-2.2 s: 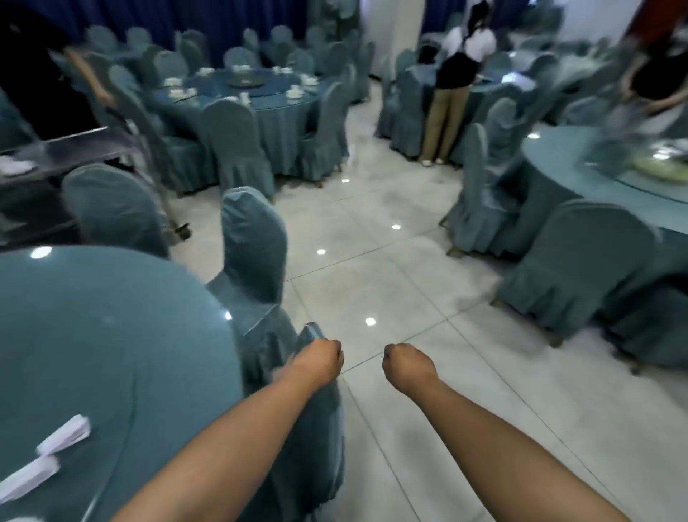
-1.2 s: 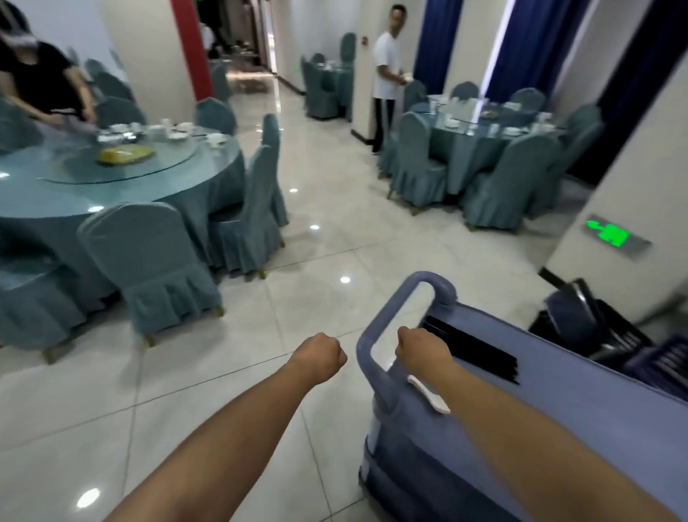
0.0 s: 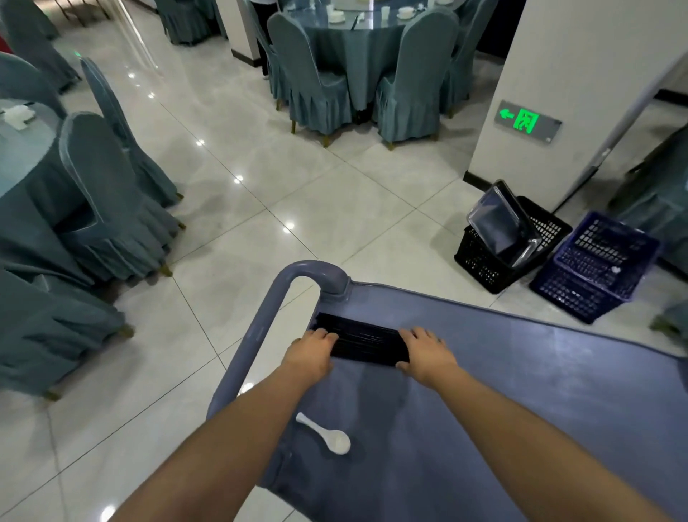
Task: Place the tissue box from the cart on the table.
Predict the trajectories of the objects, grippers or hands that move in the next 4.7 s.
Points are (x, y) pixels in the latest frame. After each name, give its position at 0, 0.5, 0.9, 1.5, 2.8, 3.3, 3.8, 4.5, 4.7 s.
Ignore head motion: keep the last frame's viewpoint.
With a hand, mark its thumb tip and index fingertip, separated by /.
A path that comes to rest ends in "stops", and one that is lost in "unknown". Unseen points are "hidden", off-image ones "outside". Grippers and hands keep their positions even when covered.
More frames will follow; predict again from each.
bundle of black chopsticks: (362, 340) (371, 340) (370, 349) (371, 366) (334, 381) outside outside hidden hidden
left hand: (328, 358)/(333, 335) (351, 356)/(358, 318) (351, 357)/(353, 335) (353, 373)/(359, 351) (318, 380)/(322, 371) outside outside unknown
right hand: (397, 361)/(402, 329) (403, 362)/(400, 326) (405, 365)/(403, 344) (407, 382)/(405, 362) (374, 377)/(376, 370) outside/(181, 509) outside unknown

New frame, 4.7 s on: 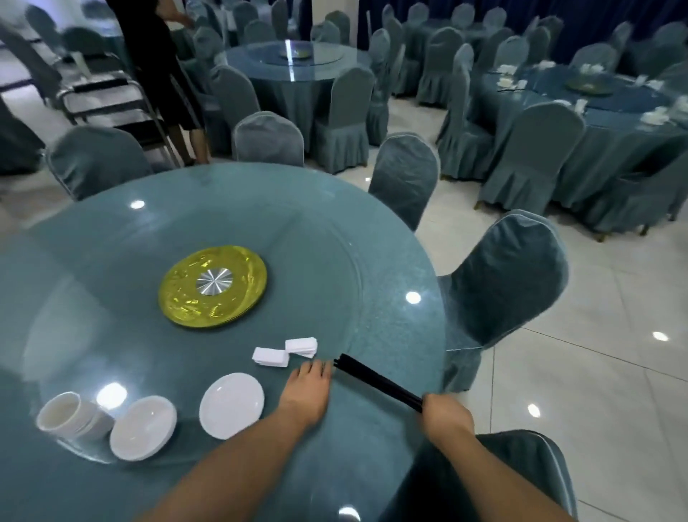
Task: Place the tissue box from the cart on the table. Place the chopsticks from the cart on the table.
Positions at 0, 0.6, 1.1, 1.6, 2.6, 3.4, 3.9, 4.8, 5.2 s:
bundle of black chopsticks: (382, 384) (360, 365) (327, 346) (271, 357) (253, 370) (255, 374) (251, 363) stops
left hand: (320, 386)/(325, 358) (290, 406)/(297, 378) (267, 434)/(273, 400) (223, 425)/(210, 422) (209, 432)/(195, 425) (202, 435)/(194, 428) (233, 456)/(244, 445) outside outside
right hand: (430, 409)/(426, 409) (375, 384)/(377, 390) (341, 362)/(346, 366) (280, 367)/(291, 365) (254, 395)/(273, 370) (271, 390)/(280, 381) (325, 409)/(331, 406) outside unknown

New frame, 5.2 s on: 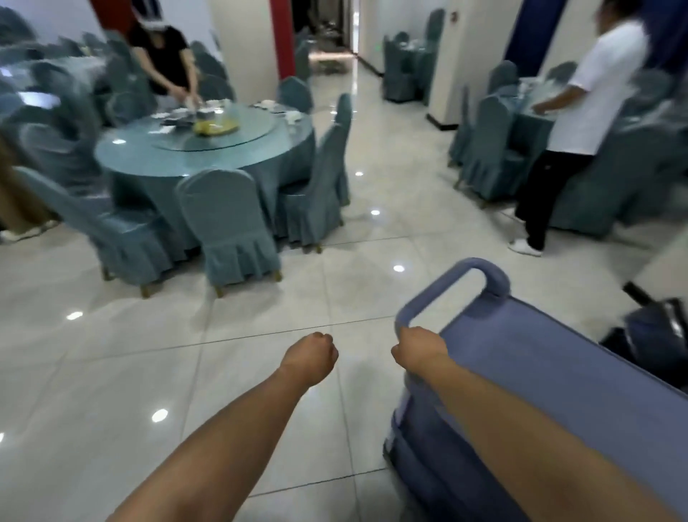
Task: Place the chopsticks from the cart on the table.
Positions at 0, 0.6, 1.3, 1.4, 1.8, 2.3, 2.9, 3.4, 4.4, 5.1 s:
white soup spoon: hidden (481, 379) (473, 374) (474, 362) (421, 307) (188, 401) outside outside hidden hidden
left hand: (329, 345)/(325, 354) (425, 351)/(423, 355) (425, 346)/(419, 353) (419, 344)/(412, 353) (357, 336)/(352, 343) (163, 435)/(164, 447) outside outside unknown
right hand: (401, 345)/(404, 342) (479, 359)/(488, 367) (469, 362)/(470, 369) (467, 349)/(469, 356) (416, 300)/(423, 307) (189, 381)/(207, 387) outside outside unknown

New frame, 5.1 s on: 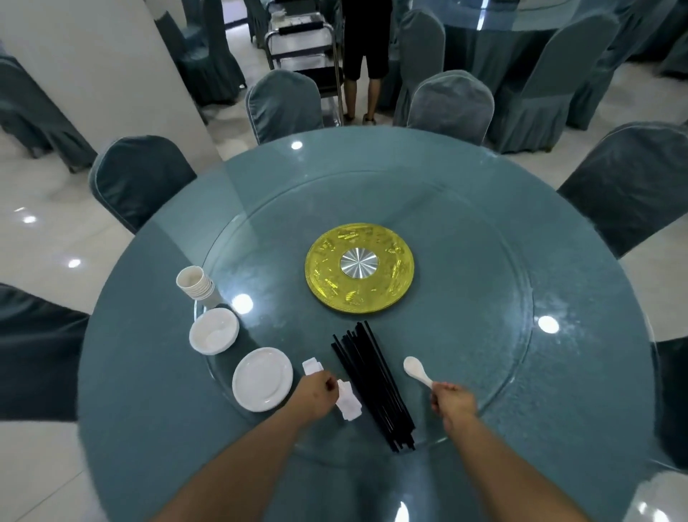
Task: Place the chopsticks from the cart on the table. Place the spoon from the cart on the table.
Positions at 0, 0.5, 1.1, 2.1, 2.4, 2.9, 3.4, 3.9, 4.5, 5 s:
white soup spoon: (420, 375) (421, 380) (426, 379) (484, 321) stops
small white plate: (262, 379) (262, 379) (262, 379) (262, 379) (262, 379) (262, 379) (360, 414) (364, 411) (372, 414) (367, 419)
left hand: (332, 386)/(330, 394) (327, 405)/(325, 413) (288, 445)/(291, 423) (299, 490)/(316, 452) (282, 485)/(296, 445) (289, 480)/(300, 442) (329, 431)/(332, 427) (334, 418)/(338, 414) (342, 422)/(341, 424) (342, 429)/(340, 427)
right hand: (434, 391)/(432, 391) (442, 400)/(439, 400) (440, 422)/(438, 419) (358, 464)/(353, 449) (359, 468)/(354, 446) (386, 469)/(382, 450) (388, 429)/(386, 426) (393, 412)/(389, 411) (398, 410)/(403, 413) (405, 419)/(405, 419)

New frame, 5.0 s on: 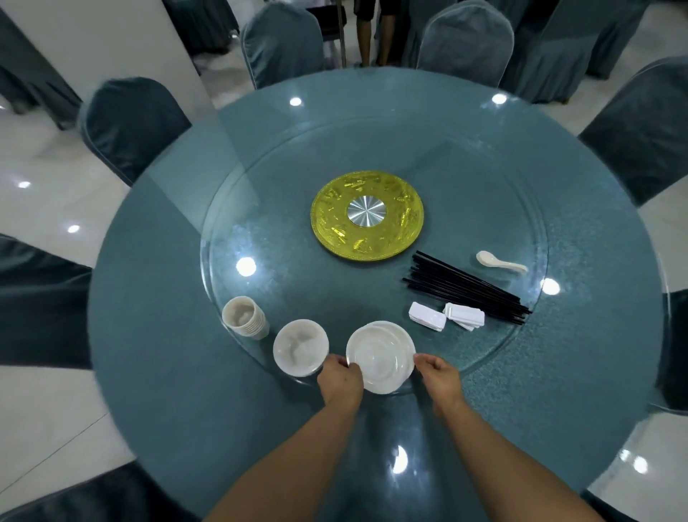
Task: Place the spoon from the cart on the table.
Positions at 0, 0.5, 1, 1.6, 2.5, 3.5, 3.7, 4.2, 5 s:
small white plate: (376, 358) (326, 408) (215, 433) (206, 420) (218, 411) stops
small white bowl: (300, 347) (300, 347) (300, 347) (300, 347) (298, 349) (300, 343) (282, 353) (218, 408) (211, 414)
left hand: (351, 367)/(349, 365) (317, 389)/(314, 390) (214, 425)/(211, 425) (185, 425)/(190, 427) (265, 355)/(265, 358) (264, 348)/(267, 345) (247, 360)/(251, 356) (179, 415)/(187, 411) (207, 335)/(205, 330)
right hand: (414, 358)/(414, 358) (396, 400)/(392, 405) (289, 420)/(281, 427) (263, 409)/(256, 417) (311, 347)/(313, 347) (316, 337)/(311, 341) (302, 345)/(297, 353) (259, 386)/(254, 404) (259, 339)/(249, 346)

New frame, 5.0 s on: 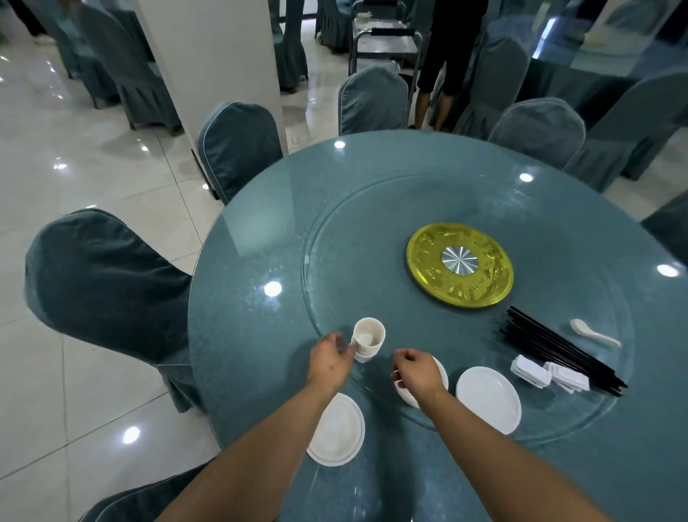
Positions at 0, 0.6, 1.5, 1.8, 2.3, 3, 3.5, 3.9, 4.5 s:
small white cup: (369, 333) (375, 329) (348, 299) (309, 321) (307, 353) (300, 354) stops
left hand: (353, 346)/(343, 341) (387, 336)/(371, 316) (363, 309)/(342, 286) (320, 331)/(304, 308) (314, 360)/(305, 337) (331, 360)/(316, 337) (404, 385)/(393, 383) (486, 400)/(475, 396) (488, 422)/(479, 414)
right hand: (400, 359)/(391, 364) (406, 351)/(386, 337) (390, 317)/(378, 315) (358, 339)/(348, 340) (358, 354)/(348, 357) (390, 359)/(380, 367) (484, 387)/(475, 395) (567, 421)/(553, 424) (545, 446)/(529, 420)

